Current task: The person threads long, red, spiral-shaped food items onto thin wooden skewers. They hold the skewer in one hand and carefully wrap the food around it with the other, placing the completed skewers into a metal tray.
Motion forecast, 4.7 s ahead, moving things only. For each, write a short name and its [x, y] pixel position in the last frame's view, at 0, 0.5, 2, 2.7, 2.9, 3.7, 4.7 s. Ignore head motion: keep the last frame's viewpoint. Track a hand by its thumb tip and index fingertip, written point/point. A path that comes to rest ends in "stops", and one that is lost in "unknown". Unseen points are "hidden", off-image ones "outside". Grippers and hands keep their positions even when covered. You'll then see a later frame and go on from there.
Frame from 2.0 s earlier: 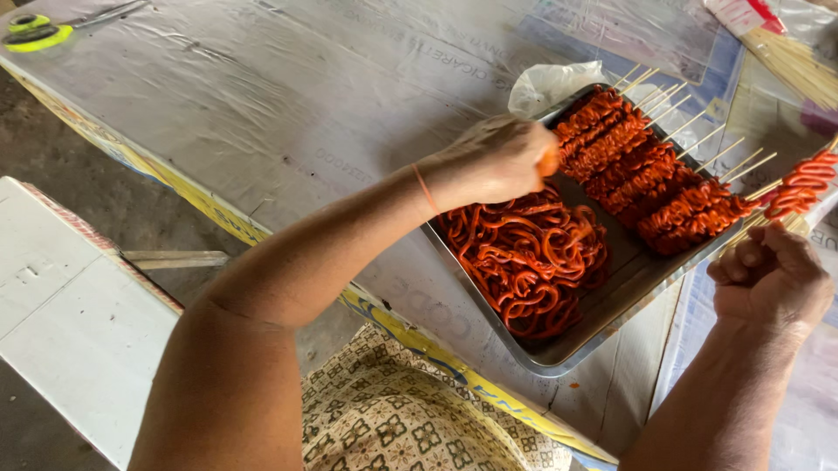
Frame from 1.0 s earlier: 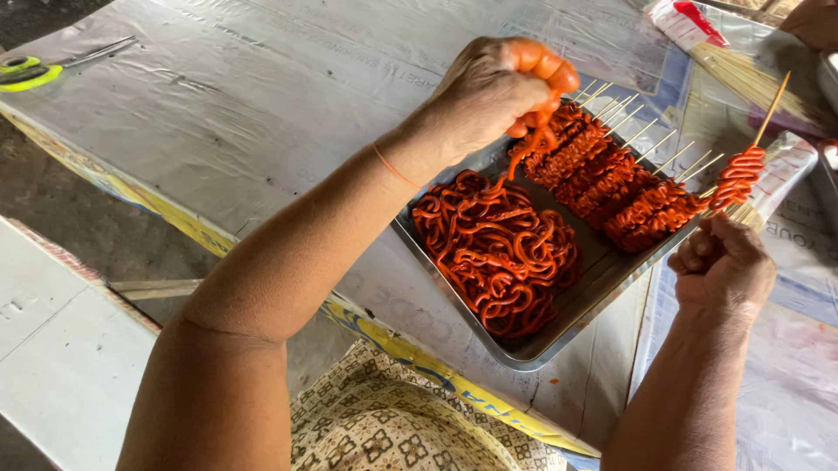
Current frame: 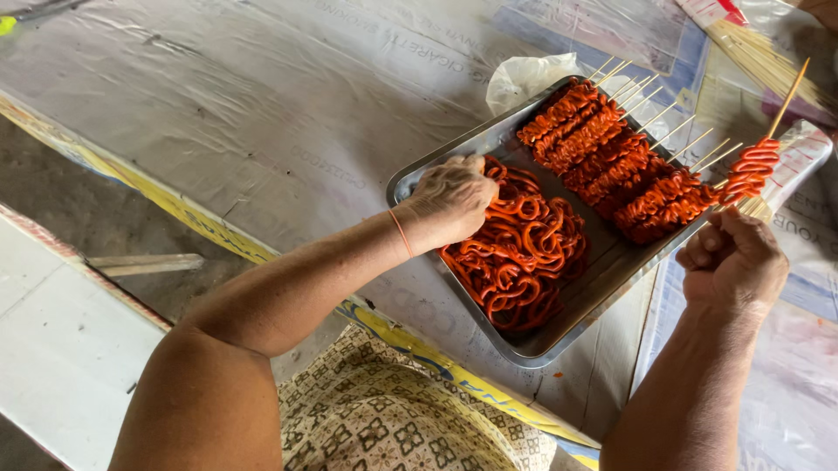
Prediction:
wooden skewer with red coiled food: [752, 170] [735, 164] [585, 199] [584, 199] [581, 197] [598, 198] [595, 193]
long red food strand: hidden hidden [520, 140] [525, 148] [527, 150] [522, 157] [549, 146]
left hand: [473, 201]/[478, 204] [482, 211]/[479, 213] [528, 109]/[534, 109] [534, 118]/[543, 116] [538, 121]/[548, 120] [535, 123]/[542, 127] [551, 143]/[555, 140]
right hand: [732, 214]/[732, 222] [716, 209]/[723, 219] [609, 226]/[604, 232] [605, 225]/[598, 232] [602, 224]/[595, 229] [621, 223]/[627, 222] [614, 219]/[619, 223]

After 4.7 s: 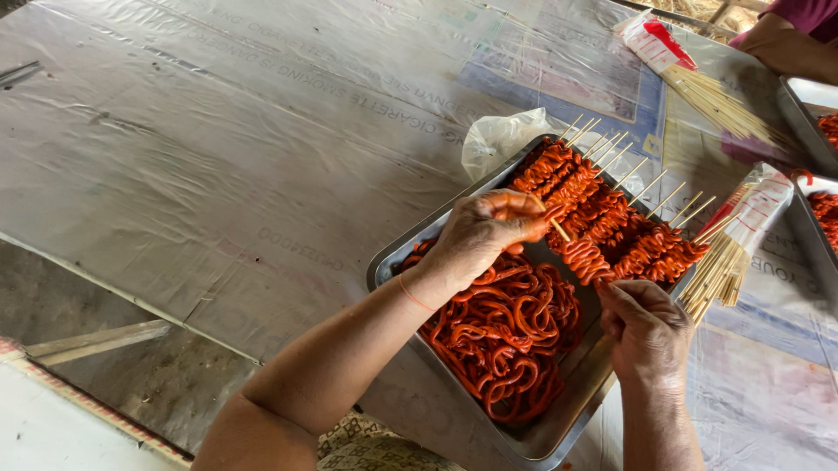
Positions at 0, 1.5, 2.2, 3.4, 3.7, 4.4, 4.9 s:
wooden skewer with red coiled food: [584, 259] [594, 264] [582, 264] [600, 260] [596, 259] [605, 260] [598, 261]
long red food strand: [534, 222] [514, 229] [526, 236] [512, 230] [519, 229] stops
left hand: [536, 220]/[540, 215] [517, 204]/[520, 197] [537, 218]/[541, 219] [518, 200]/[523, 196] [524, 204]/[529, 198] [527, 209]/[533, 209] [520, 201]/[524, 198]
right hand: [607, 287]/[612, 290] [619, 291]/[632, 289] [604, 291]/[619, 290] [632, 285]/[634, 285] [623, 283]/[624, 283] [642, 292]/[646, 291] [631, 288]/[642, 283]

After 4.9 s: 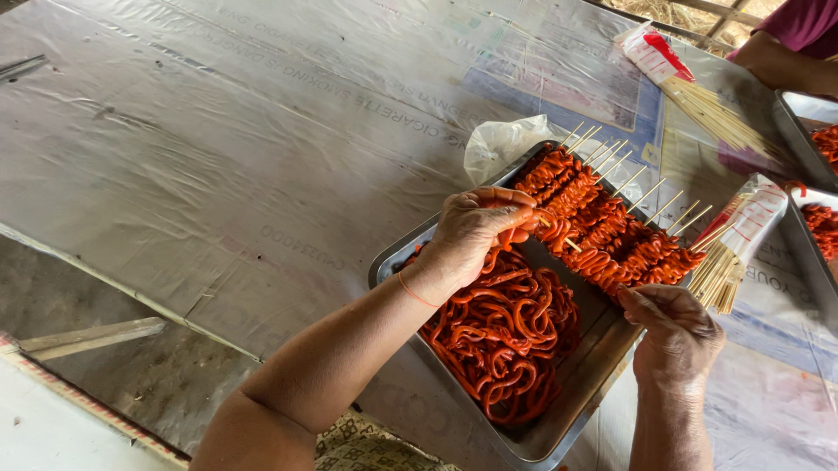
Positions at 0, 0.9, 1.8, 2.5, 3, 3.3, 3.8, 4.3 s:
wooden skewer with red coiled food: [597, 267] [596, 265] [592, 264] [580, 261] [578, 262] [576, 258] [569, 267] [571, 264]
long red food strand: [524, 230] [539, 233] [522, 227] [537, 229] [549, 239] [550, 238] [550, 253] [552, 249]
left hand: [522, 206]/[526, 203] [532, 221]/[531, 221] [518, 198]/[522, 197] [529, 211]/[540, 209] [548, 229]/[559, 227] [549, 230]/[556, 224] [561, 250]/[563, 245] [558, 239]/[558, 246]
right hand: [629, 295]/[639, 290] [635, 293]/[638, 288] [625, 288]/[636, 287] [607, 289]/[608, 283] [605, 290]/[599, 293] [605, 289]/[603, 285] [595, 292]/[595, 289] [596, 291]/[595, 291]

